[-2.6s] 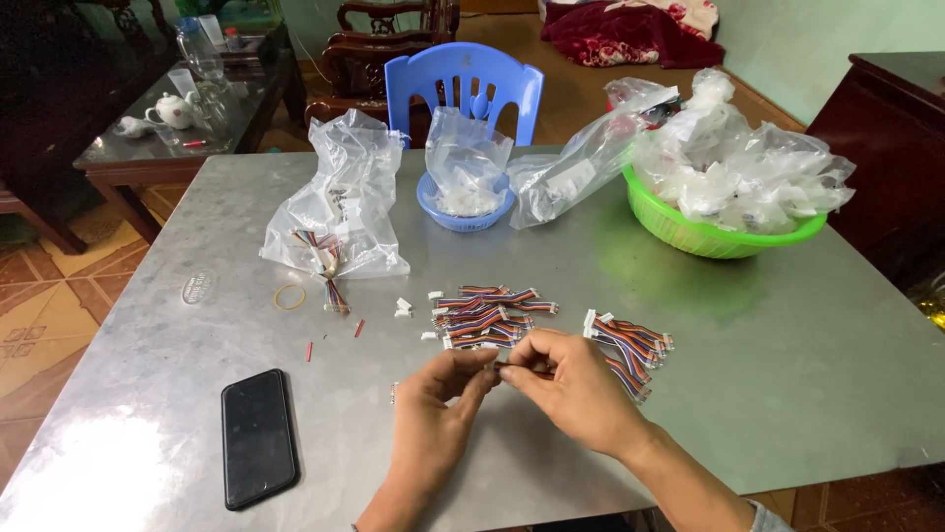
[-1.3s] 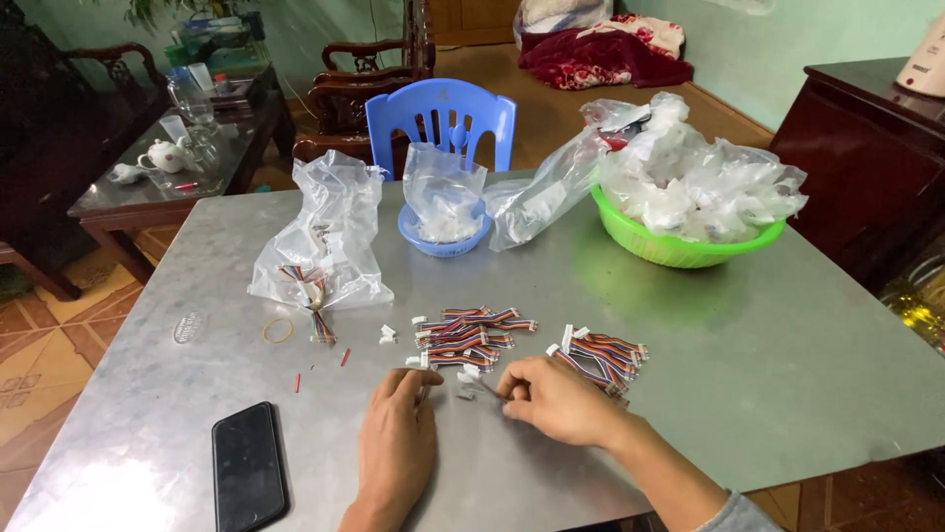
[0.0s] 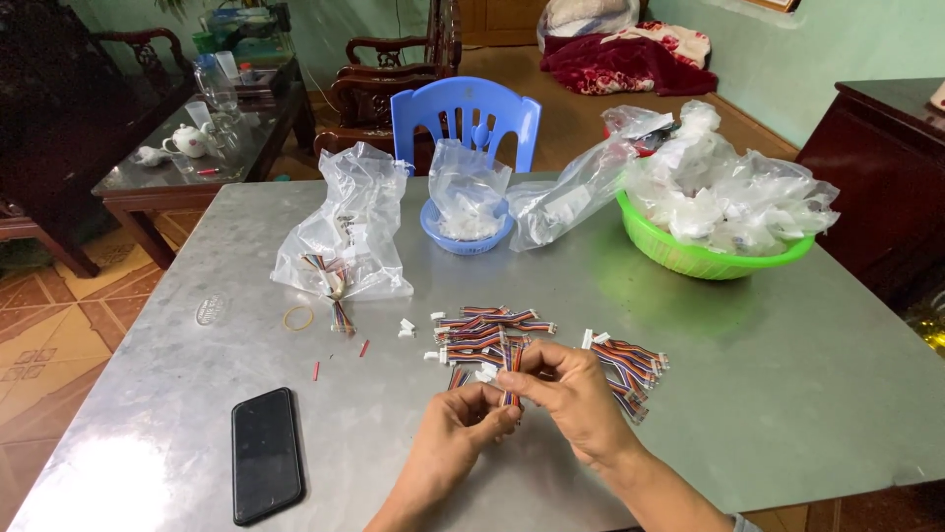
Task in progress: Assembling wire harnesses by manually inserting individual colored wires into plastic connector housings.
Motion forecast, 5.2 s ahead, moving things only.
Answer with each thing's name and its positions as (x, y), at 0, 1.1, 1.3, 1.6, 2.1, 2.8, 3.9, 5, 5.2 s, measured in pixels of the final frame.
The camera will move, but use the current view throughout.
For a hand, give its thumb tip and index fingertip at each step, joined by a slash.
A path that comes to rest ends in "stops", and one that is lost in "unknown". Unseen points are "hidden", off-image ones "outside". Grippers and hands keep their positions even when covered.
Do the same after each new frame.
multicolored wire harness: (511, 371) (515, 371) (536, 347) (539, 360) (525, 363) (515, 363) stops
left hand: (516, 411)/(511, 419) (502, 397)/(508, 405) (453, 375)/(462, 367) (481, 404)/(484, 387) (482, 391)/(481, 388) (481, 379)/(488, 363) (484, 385)/(486, 360) stops
right hand: (500, 377)/(520, 390) (498, 369)/(501, 381) (526, 344)/(517, 355) (525, 357)/(523, 352) (504, 373)/(516, 378) (508, 378)/(501, 378) (504, 385)/(502, 386) (509, 383)/(513, 387) (511, 385)/(513, 388)

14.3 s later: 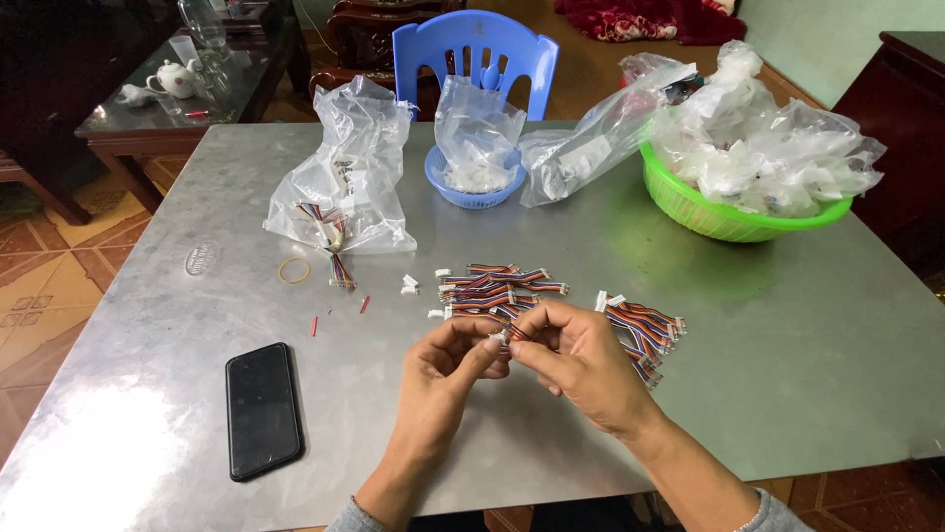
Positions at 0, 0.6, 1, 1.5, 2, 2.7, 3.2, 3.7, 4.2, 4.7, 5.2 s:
right hand: (510, 346)/(512, 349) (523, 343)/(532, 350) (521, 345)/(538, 353) (513, 345)/(517, 351) (511, 347)/(518, 353) (524, 346)/(535, 349) (515, 344)/(519, 346) (508, 349)/(514, 352) (507, 352)/(516, 357) (524, 348)/(534, 355) (521, 352)/(534, 358)

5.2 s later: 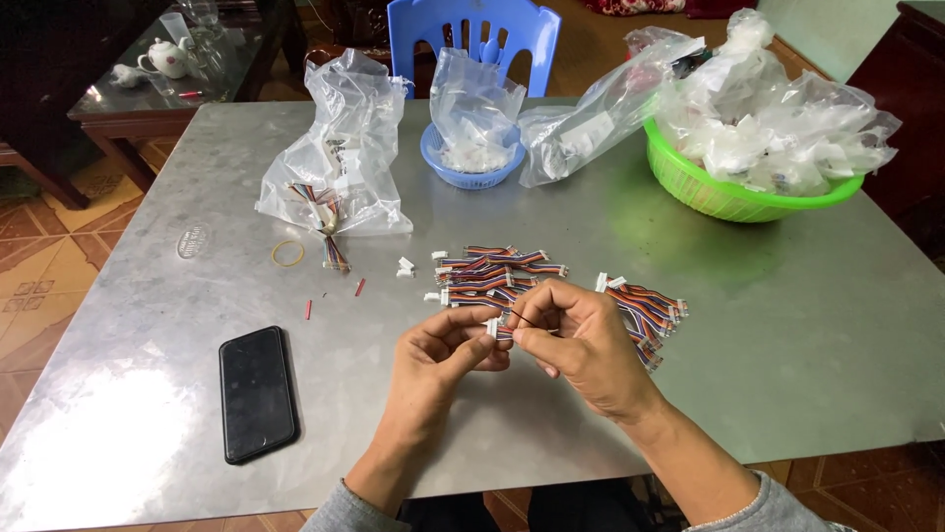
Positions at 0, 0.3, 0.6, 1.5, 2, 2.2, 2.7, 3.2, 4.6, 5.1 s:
multicolored wire harness: (508, 331) (506, 330) (506, 330) (508, 333) (507, 335) (507, 334) (505, 333) (464, 353) (458, 292) (458, 292)
multicolored wire harness: hidden hidden hidden hidden hidden hidden hidden hidden (522, 327) (512, 299)
white plastic connector housing: (492, 328) (493, 329) (491, 329) (493, 332) (494, 332) (495, 333) (496, 332) (443, 361) (422, 293) (422, 293)
left hand: (492, 338)/(496, 314) (493, 338)/(497, 316) (492, 338)/(497, 318) (493, 333)/(499, 320) (490, 333)/(498, 319) (493, 332)/(500, 320) (492, 331)/(500, 319) (490, 333)/(491, 305) (523, 361)/(501, 334) (506, 333)/(512, 343)
right hand: (516, 334)/(529, 340) (510, 330)/(518, 336) (507, 330)/(516, 336) (521, 333)/(532, 344) (515, 337)/(526, 343) (517, 336)/(528, 342) (507, 333)/(517, 335) (504, 332)/(510, 336) (520, 305)/(528, 317) (499, 325)/(491, 324)

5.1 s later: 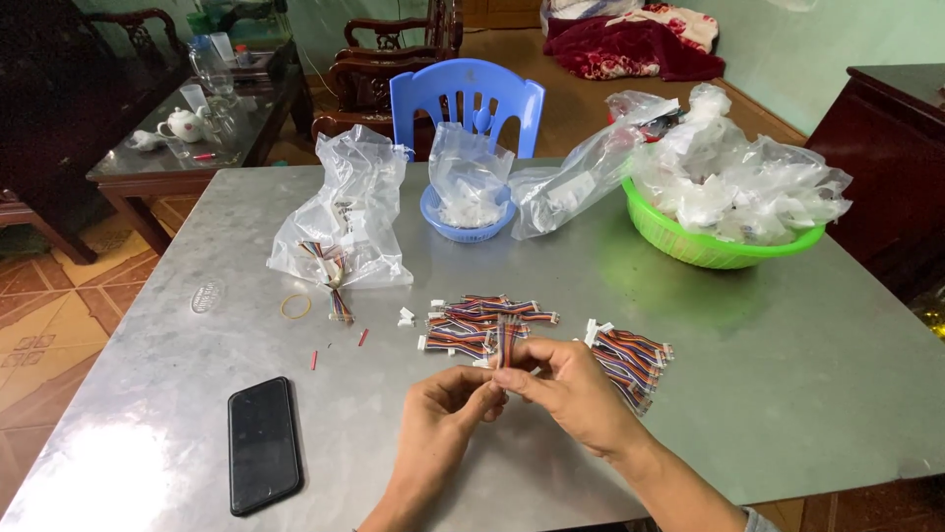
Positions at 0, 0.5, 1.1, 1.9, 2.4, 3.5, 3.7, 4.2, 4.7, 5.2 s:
multicolored wire harness: (505, 349) (501, 368) (542, 351) (523, 355) (526, 365) (521, 373) (516, 381) (517, 371) stops
left hand: (500, 382)/(506, 391) (492, 378)/(503, 385) (481, 397)/(481, 375) (477, 369)/(482, 353) (483, 375)/(485, 350) (490, 385)/(482, 364) (488, 385)/(481, 367) (488, 375)/(487, 377) (494, 390)/(491, 365) (496, 386)/(494, 356)
right hand: (493, 374)/(485, 373) (499, 369)/(523, 385) (528, 338)/(526, 345) (511, 368)/(508, 373) (511, 379)/(507, 379) (505, 385)/(499, 388) (497, 399)/(497, 395) (498, 381)/(503, 389) (513, 377)/(515, 377) (515, 382)/(524, 386)

